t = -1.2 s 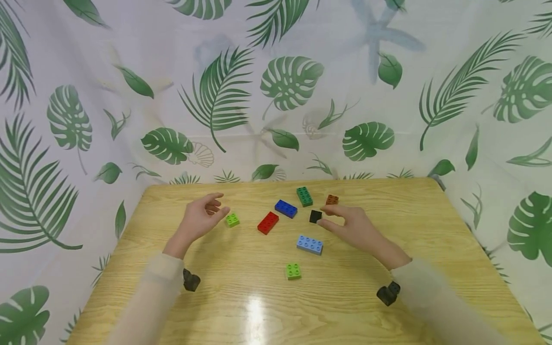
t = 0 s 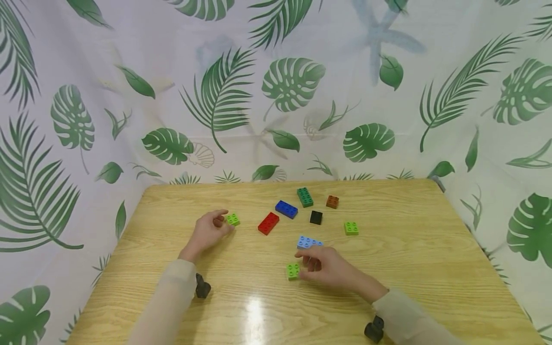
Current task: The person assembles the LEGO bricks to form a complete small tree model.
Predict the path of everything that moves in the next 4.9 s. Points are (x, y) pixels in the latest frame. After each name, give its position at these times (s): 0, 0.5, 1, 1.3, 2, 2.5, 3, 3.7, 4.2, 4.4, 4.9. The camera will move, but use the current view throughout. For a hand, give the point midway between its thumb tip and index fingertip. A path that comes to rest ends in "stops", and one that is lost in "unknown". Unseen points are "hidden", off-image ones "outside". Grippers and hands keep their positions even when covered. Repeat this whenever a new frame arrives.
lime green square brick: (233, 219) (233, 220) (232, 219) (232, 218) (261, 228) (275, 243) (286, 254) (291, 262) stops
left hand: (243, 215) (244, 215) (245, 215) (245, 216) (271, 225) (285, 239) (294, 250) (299, 257) stops

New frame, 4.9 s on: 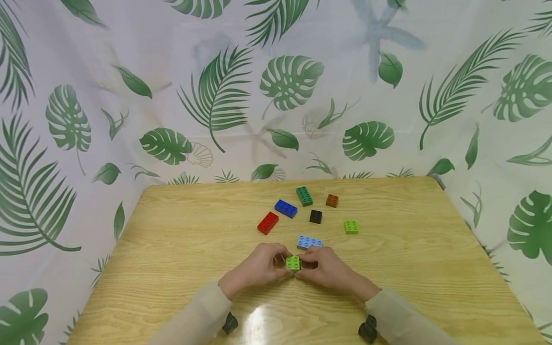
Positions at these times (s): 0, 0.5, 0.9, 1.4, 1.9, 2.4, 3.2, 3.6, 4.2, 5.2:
lime green square brick: (351, 227) (351, 227) (351, 227) (351, 227) (351, 227) (351, 226) (353, 226) (346, 225) (321, 231) (297, 251)
right hand: (302, 260) (302, 260) (308, 254) (345, 223) (357, 220) (355, 221) (355, 222) (349, 223) (328, 228) (305, 246)

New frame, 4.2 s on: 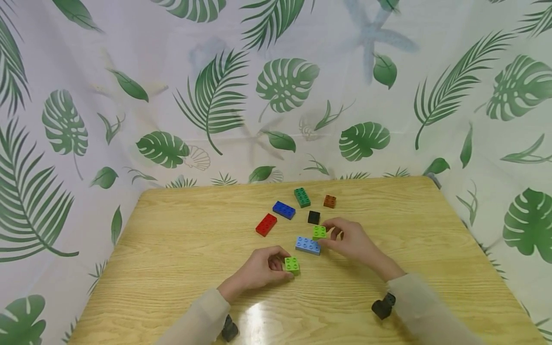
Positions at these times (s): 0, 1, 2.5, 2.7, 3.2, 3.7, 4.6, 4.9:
lime green square brick: (319, 232) (296, 252) (292, 260) stops
left hand: (299, 259) (299, 259) (298, 261) (298, 261) (298, 261) (293, 256) (275, 216) (277, 215)
right hand: (326, 229) (303, 247) (300, 255) stops

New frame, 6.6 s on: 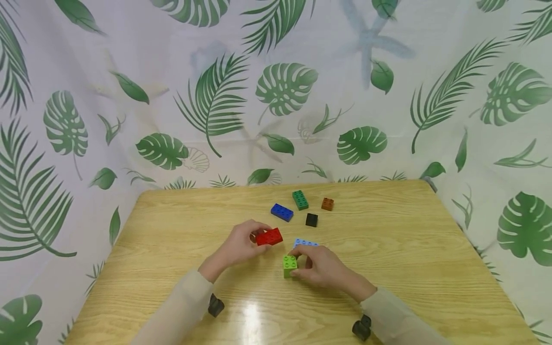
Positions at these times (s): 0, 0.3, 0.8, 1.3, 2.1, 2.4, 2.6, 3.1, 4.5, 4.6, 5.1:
red rectangular brick: (269, 238) (271, 246) (274, 256) stops
left hand: (280, 233) (282, 241) (285, 250) (285, 256) (287, 256) (286, 257) (286, 257) (294, 253) stops
right hand: (297, 257) (298, 258) (298, 258) (298, 258) (298, 258) (298, 258) (298, 259) (298, 259) (309, 241) stops

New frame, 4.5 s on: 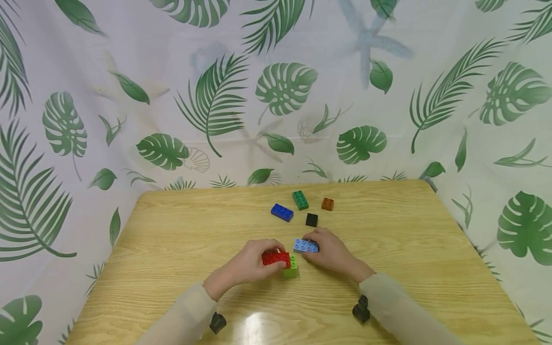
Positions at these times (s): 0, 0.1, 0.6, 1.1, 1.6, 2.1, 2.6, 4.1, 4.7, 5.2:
light blue rectangular brick: (306, 246) (306, 246) (308, 246) (306, 253) (304, 258) stops
left hand: (294, 251) (294, 251) (294, 251) (293, 251) (293, 251) (293, 252) (293, 252) (291, 216) stops
right hand: (309, 241) (308, 241) (310, 241) (308, 249) (305, 252) stops

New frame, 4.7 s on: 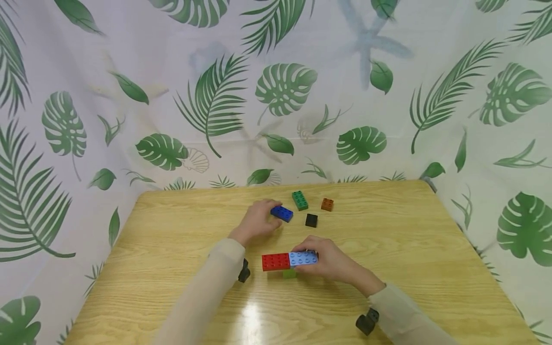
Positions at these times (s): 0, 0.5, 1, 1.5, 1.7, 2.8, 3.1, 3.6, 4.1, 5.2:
dark blue rectangular brick: (282, 214) (281, 218) (278, 220) (275, 222) (275, 225) (282, 255) stops
left hand: (290, 208) (289, 213) (286, 217) (283, 220) (283, 224) (290, 252) stops
right hand: (301, 253) (300, 254) (301, 254) (300, 253) (300, 254) (302, 253) (301, 253) (297, 251) (299, 249) (302, 237)

